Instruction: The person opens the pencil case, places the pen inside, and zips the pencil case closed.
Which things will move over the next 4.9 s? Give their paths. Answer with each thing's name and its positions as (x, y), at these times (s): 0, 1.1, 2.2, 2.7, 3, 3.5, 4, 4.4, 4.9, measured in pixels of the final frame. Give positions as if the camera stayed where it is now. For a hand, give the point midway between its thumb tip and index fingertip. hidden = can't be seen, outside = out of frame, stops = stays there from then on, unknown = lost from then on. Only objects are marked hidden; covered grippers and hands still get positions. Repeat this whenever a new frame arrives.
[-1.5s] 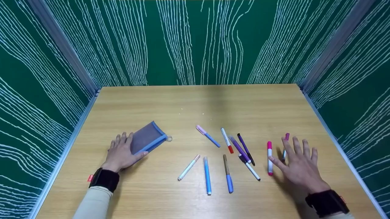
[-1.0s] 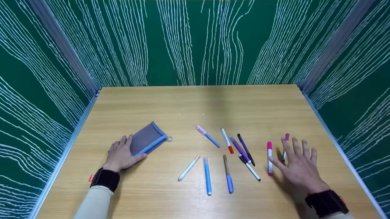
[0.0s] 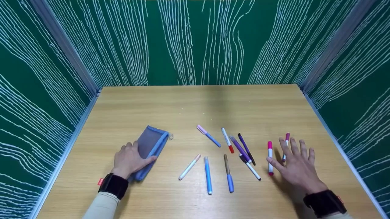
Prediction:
blue mesh pencil case: (149, 151) (163, 157) (165, 158) stops
left hand: (153, 149) (170, 154) (173, 154) stops

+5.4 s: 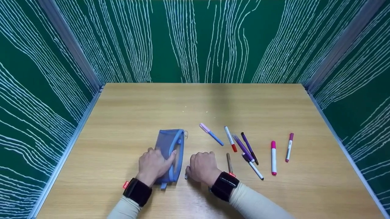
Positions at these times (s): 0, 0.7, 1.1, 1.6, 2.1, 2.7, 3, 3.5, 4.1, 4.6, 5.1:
white pen with peach cap: (190, 167) (196, 158) (195, 151) (183, 153) hidden hidden hidden hidden hidden hidden hidden
right hand: (200, 165) (206, 163) (205, 157) (192, 156) (182, 155) (192, 153) (199, 153) (207, 154) (217, 165) (219, 170) (219, 173)

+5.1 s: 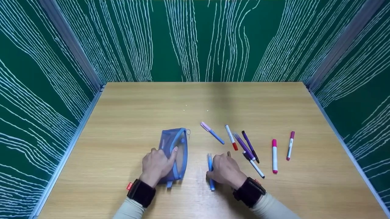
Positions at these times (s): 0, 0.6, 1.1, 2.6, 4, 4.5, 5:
light blue marker: (211, 172) (208, 168) (200, 159) hidden hidden hidden hidden
right hand: (220, 172) (220, 169) (207, 160) (183, 156) (211, 157) (226, 158) (236, 163)

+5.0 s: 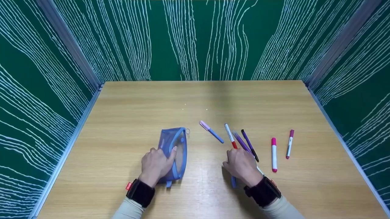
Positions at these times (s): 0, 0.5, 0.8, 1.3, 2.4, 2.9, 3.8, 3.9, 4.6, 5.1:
gray pen with blue cap: (233, 179) (230, 170) (229, 169) (221, 165) (201, 159) (189, 158) (180, 153) (180, 153) hidden hidden
right hand: (236, 162) (237, 163) (239, 164) (232, 162) (209, 154) (196, 152) (184, 153) (184, 153) (181, 151) (188, 149)

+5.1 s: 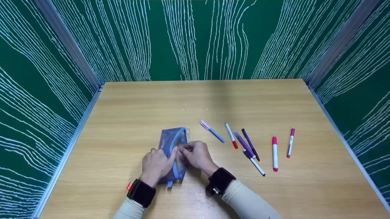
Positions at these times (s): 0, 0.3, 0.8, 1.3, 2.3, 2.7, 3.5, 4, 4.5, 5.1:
blue pen with pink cap: (212, 131) (212, 131) (212, 131) (212, 131) (213, 131) (214, 133) (207, 136) (203, 140) (194, 147) (184, 153)
right hand: (188, 149) (195, 148) (206, 144) (214, 137) (223, 136) (227, 136) (216, 141) (211, 145) (202, 153) (192, 158)

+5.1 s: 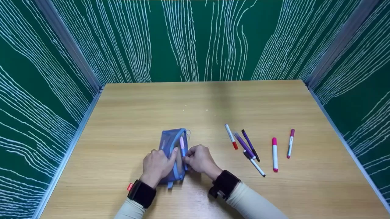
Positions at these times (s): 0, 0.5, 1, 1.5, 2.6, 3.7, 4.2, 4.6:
right hand: (192, 158) (185, 158) (183, 158) (183, 155) (208, 144) (233, 138) (238, 138) (241, 138)

